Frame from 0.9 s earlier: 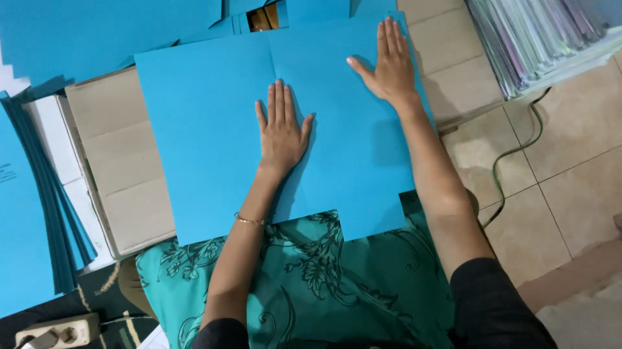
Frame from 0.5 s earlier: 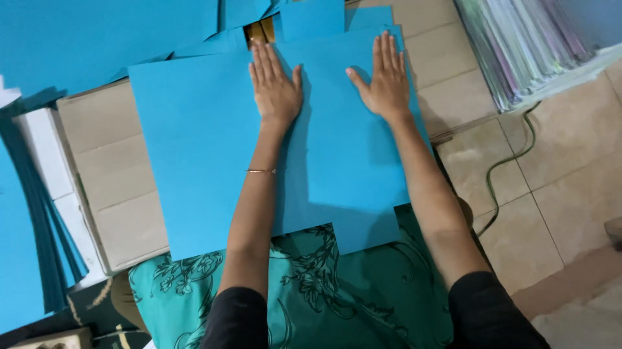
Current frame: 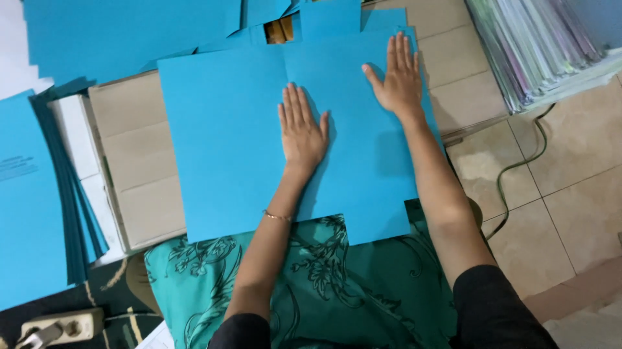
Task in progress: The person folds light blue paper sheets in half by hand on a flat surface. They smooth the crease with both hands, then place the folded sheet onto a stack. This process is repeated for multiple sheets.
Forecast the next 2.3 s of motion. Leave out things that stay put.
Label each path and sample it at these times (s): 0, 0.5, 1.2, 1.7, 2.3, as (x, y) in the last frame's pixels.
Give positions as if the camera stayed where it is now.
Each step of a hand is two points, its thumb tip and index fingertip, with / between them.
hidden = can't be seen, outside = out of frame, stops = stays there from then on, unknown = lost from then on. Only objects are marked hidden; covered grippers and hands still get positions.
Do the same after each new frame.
left hand: (327, 112)/(299, 89) (330, 127)/(303, 102) (343, 157)/(321, 127) (348, 222)/(345, 185) (359, 249)/(350, 190)
right hand: (366, 69)/(391, 37) (341, 156)/(358, 124) (403, 129)/(426, 109) (427, 145)/(445, 144) (488, 151)/(495, 146)

